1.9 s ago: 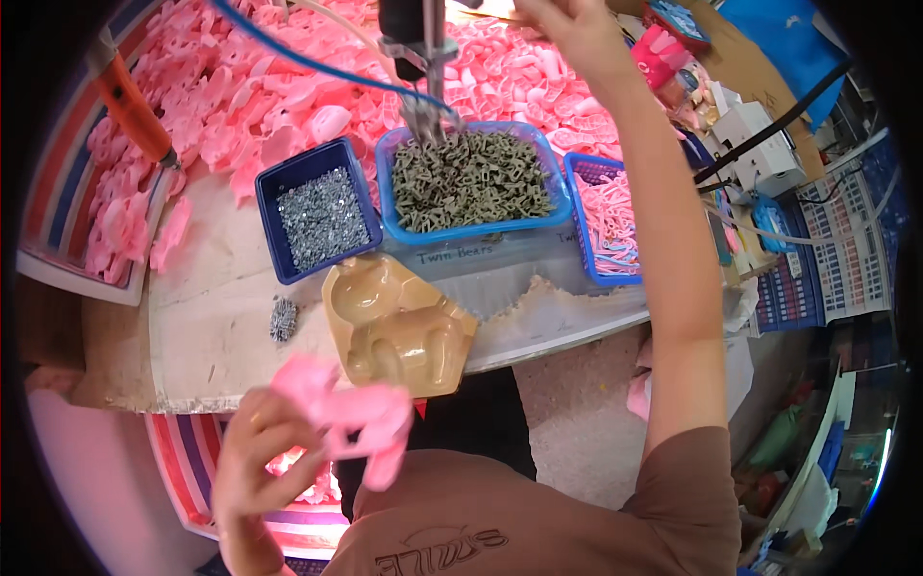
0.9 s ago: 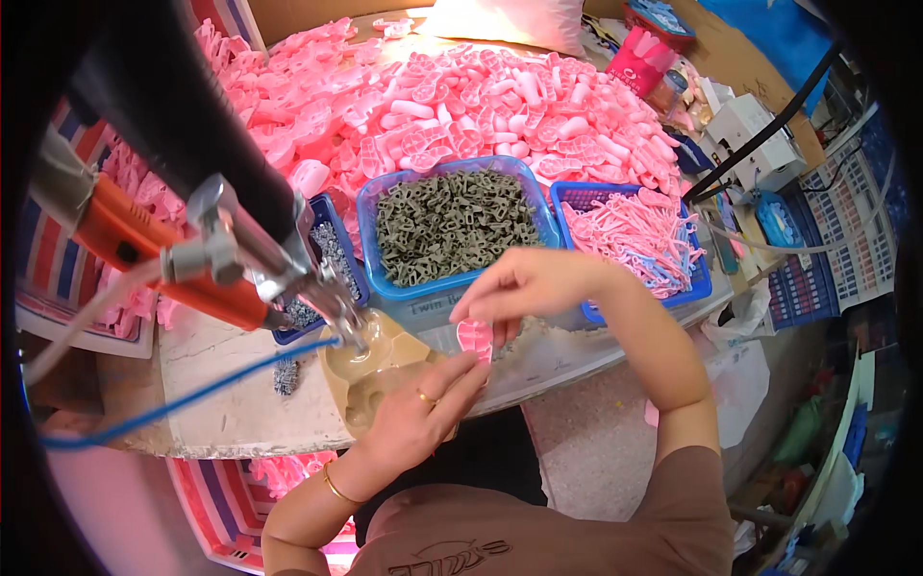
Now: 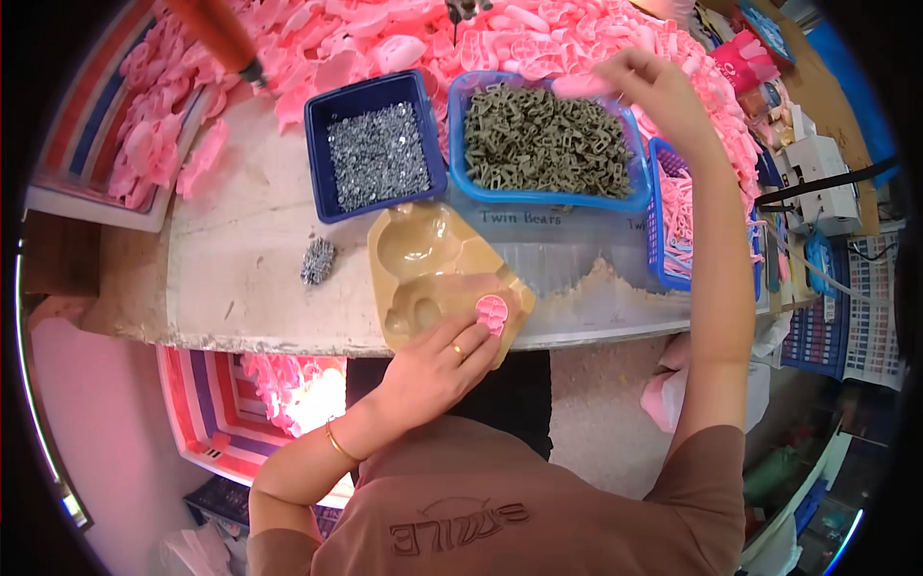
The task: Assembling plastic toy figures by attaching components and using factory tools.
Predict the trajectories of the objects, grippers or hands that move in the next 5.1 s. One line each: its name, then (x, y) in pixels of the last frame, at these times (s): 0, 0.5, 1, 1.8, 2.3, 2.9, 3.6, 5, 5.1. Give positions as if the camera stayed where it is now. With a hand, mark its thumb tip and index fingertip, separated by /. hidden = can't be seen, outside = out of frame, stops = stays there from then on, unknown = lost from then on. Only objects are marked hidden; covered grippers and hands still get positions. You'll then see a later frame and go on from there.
pink toy body shell: (203, 157) (203, 157) (232, 157) (443, 289) stops
pink toy leg: (490, 314) (486, 349) stops
pink toy leg: (580, 86) (437, 340) (436, 334) (437, 350) stops
small gray plastic connector: hidden hidden hidden hidden hidden hidden (594, 188) (488, 280) (493, 285)
thin pink linkage rod: hidden hidden hidden hidden hidden hidden hidden (584, 258) (531, 289)
left hand: (482, 365)/(495, 337) (341, 311)/(340, 298) (233, 211)/(224, 196) (424, 353)/(442, 315) (471, 340)/(475, 281) (467, 338)/(478, 287) (475, 336)/(484, 284) (470, 265)/(480, 252) (476, 266)/(489, 253)
right hand: (596, 82)/(598, 81) (439, 330)/(422, 312) (460, 313)/(450, 303) (523, 313)/(516, 266) (508, 338)/(499, 288) (540, 262)/(537, 235) (589, 180)/(584, 185) (606, 267)/(604, 252) (557, 296)/(557, 281)

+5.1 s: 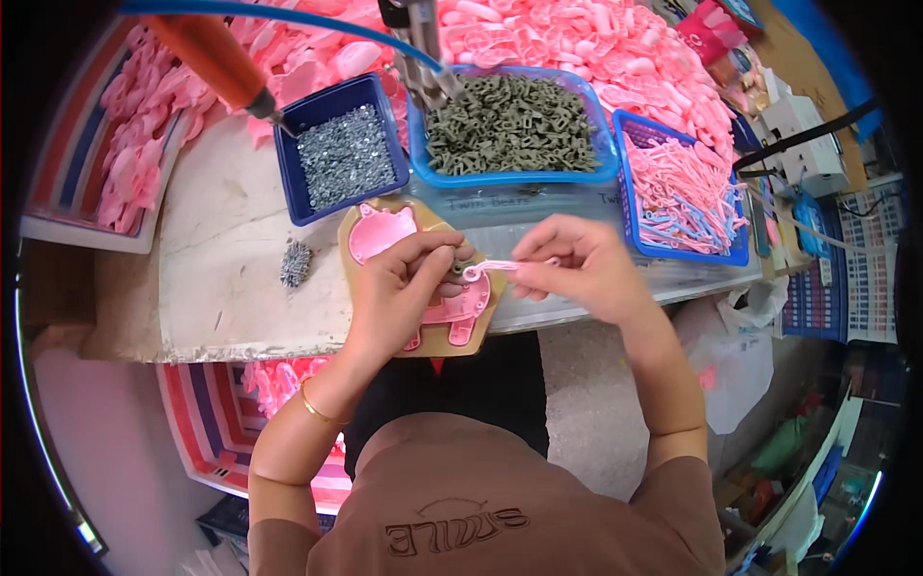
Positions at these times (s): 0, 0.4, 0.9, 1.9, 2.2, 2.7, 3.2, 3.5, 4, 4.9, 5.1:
orange electric screwdriver: (209, 55) (209, 55) (209, 55) (209, 55) (209, 55) (209, 55) (209, 55) (272, 42) (358, 47) (469, 100) (515, 124)
pink toy body shell: (415, 271) (415, 271) (415, 271) (403, 270) (409, 272) (413, 269) (404, 293) (410, 275) (410, 275) (430, 280) (420, 271)
small gray plastic connector: (459, 266) (454, 268) (447, 291) hidden hidden hidden (395, 296) stops
thin pink linkage rod: (498, 266) (480, 265) (470, 290) (434, 293) (425, 294) (428, 286) (397, 304) stops
left hand: (441, 250)/(455, 238) (440, 254)/(450, 240) (437, 266)/(455, 251) (401, 328)/(399, 297) (412, 335)/(402, 302) (402, 333)/(405, 298) (374, 299)/(369, 264) (326, 192)/(320, 187) (348, 181)/(346, 174) (437, 294)/(434, 264) (445, 318)/(446, 291)
right hand: (524, 271)/(523, 256) (499, 272)/(499, 266) (478, 303)/(463, 281) (425, 299)/(422, 287) (445, 300)/(446, 281) (454, 293)/(461, 284) (308, 180)/(312, 116) (187, 95)/(221, 10) (279, 119)/(302, 79) (365, 223)/(360, 165) (426, 217)/(418, 173)

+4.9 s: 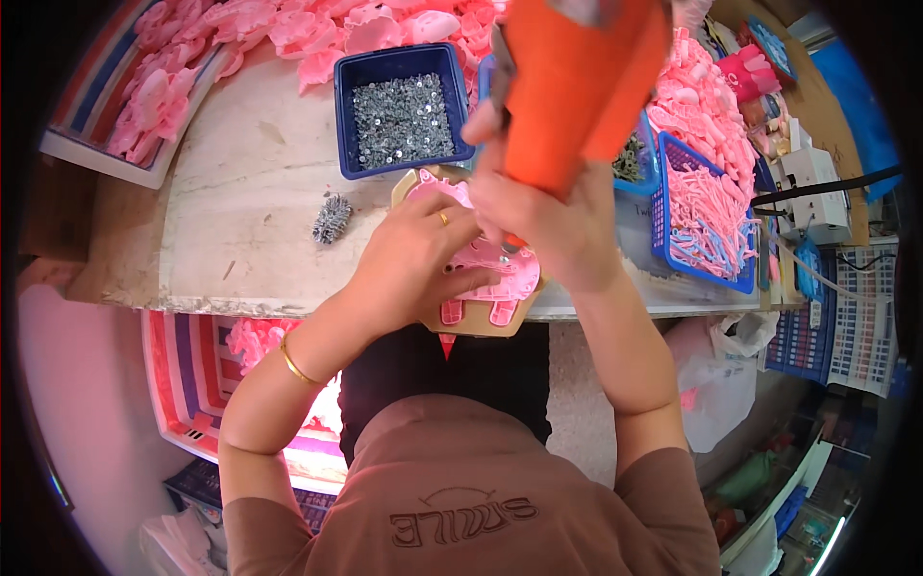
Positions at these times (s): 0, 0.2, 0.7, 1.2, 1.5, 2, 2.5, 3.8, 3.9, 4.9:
orange electric screwdriver: (570, 94) (600, 127) (594, 144) (528, 93) (216, 12) stops
black pneumatic screwdriver with blue hose: (573, 22) (573, 22) (573, 22) (573, 22) (573, 22) (592, 88) (533, 158) outside stops
left hand: (485, 273)/(488, 242) (484, 298)/(492, 271) (482, 294)/(495, 268) (478, 296)/(482, 269) (468, 312)/(478, 272) (473, 314)/(476, 270) (477, 313)/(480, 268) (342, 357)/(350, 305) (362, 353)/(375, 301) (485, 327)/(506, 302)
right hand: (472, 182)/(470, 124) (515, 192)/(510, 149) (516, 197)/(517, 162) (463, 200)/(472, 116) outside unknown

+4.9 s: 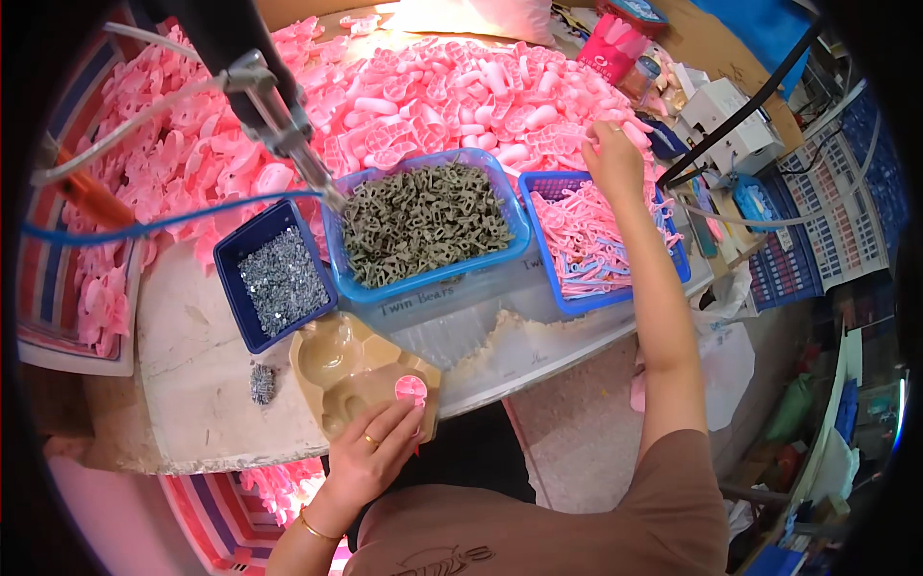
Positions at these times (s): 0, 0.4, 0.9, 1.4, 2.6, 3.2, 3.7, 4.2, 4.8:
pink toy leg: (411, 392) (410, 393) (407, 394) (412, 391) hidden hidden hidden (416, 423) (416, 423)
pink toy leg: hidden hidden hidden (545, 154) (374, 417) (373, 420) (374, 425) stops
pink toy body shell: hidden hidden hidden hidden (129, 295) (154, 333) (376, 367) stops
left hand: (415, 433)/(418, 411) (418, 434)/(420, 413) (414, 433)/(416, 410) (417, 436)/(418, 409) (117, 291)/(105, 288) (132, 368)/(136, 359) (398, 430)/(402, 397) (395, 426)/(365, 376) (397, 416)/(374, 371)
right hand: (582, 147)/(589, 139) (530, 170)/(541, 153) (604, 151)/(604, 144) (563, 161)/(551, 144) (409, 416)/(397, 410) (402, 423)/(390, 418) (434, 352)/(424, 343) (433, 405)/(414, 364) (432, 405)/(418, 377)

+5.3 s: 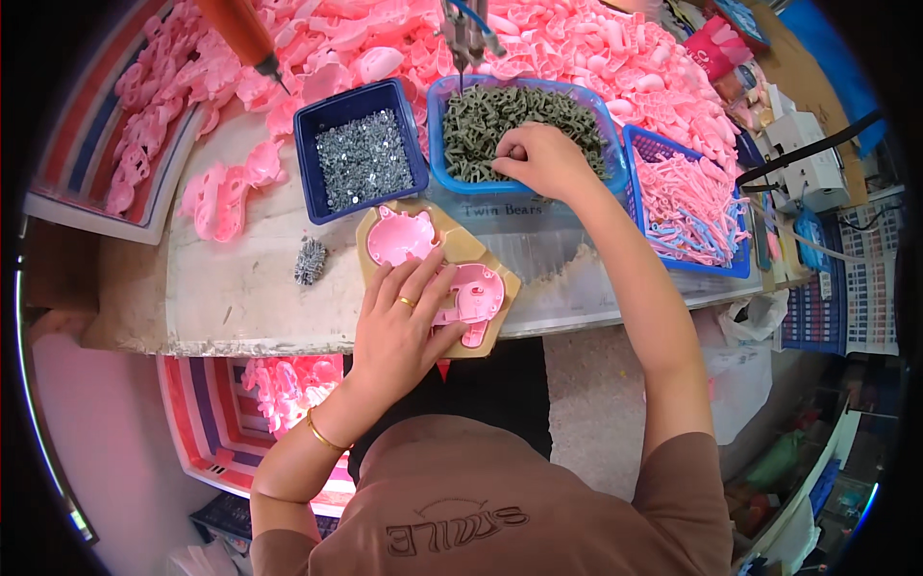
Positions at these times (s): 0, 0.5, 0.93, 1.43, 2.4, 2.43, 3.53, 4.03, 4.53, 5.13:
pink toy body shell: (436, 274) (435, 271) (433, 270) (433, 270) (433, 270) (433, 270) (433, 270) (416, 274) (432, 276) (427, 275)
small gray plastic connector: (515, 153) (507, 209) (464, 262) (481, 282) (474, 286) (474, 287) (456, 306) (411, 295) stops
thin pink linkage rod: hidden hidden hidden hidden (494, 279) (493, 281) (472, 302) (425, 298) (441, 296) (438, 292)
left hand: (459, 326)/(448, 270) (485, 280)/(475, 233) (457, 264)/(456, 262) (475, 285)/(475, 275) (462, 265)/(467, 276) (460, 265)/(466, 276) (444, 284)/(455, 290) (382, 284)/(385, 270) (416, 335)/(418, 308) (412, 328)/(412, 304)
right hand: (504, 156)/(511, 146) (519, 205)/(505, 204) (659, 200)/(655, 187) (670, 193)/(664, 180) (507, 284)/(507, 267) (506, 287)/(508, 272) (475, 314)/(469, 294) (437, 304)/(432, 292) (468, 303)/(470, 289) (463, 299)/(465, 285)

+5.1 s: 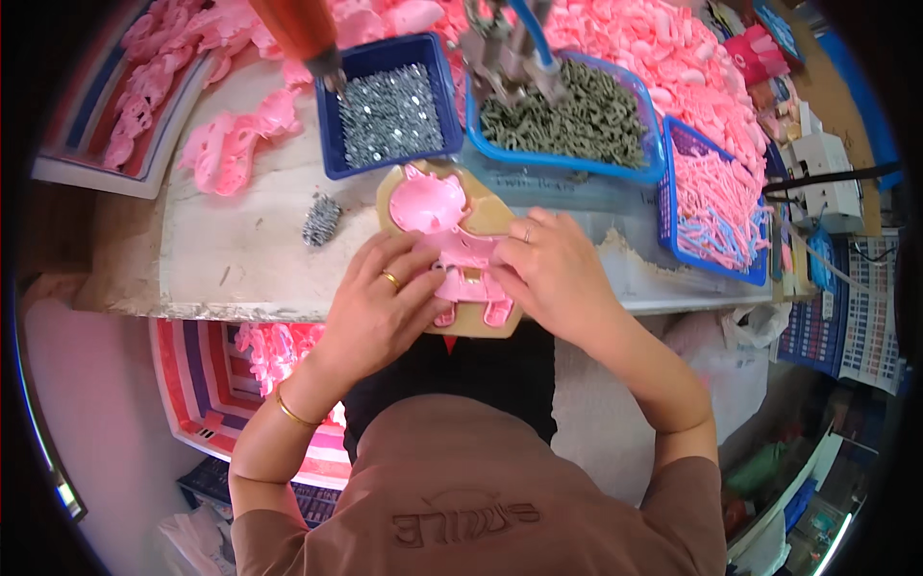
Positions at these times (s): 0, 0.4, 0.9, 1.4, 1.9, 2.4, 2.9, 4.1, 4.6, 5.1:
orange electric screwdriver: (300, 29) (241, 23) (520, 22) outside (566, 33) (624, 141) (627, 159) (209, 58) stops
black pneumatic screwdriver with blue hose: (508, 46) (508, 46) (508, 46) (508, 46) (508, 46) (508, 46) (508, 46) outside (568, 140) (524, 170)
left hand: (432, 300)/(436, 274) (357, 188)/(358, 171) (418, 144)/(420, 135) (453, 205)/(448, 189) (472, 248)/(467, 224) (484, 293)/(485, 269) (487, 291)/(483, 271) (467, 308)/(473, 267) stops
right hand: (491, 274)/(495, 259) (174, 115)/outside (397, 93)/(395, 21) (382, 83)/(376, 20) (427, 120)/(415, 56) (514, 197)/(517, 148) (517, 198)/(527, 178) unknown

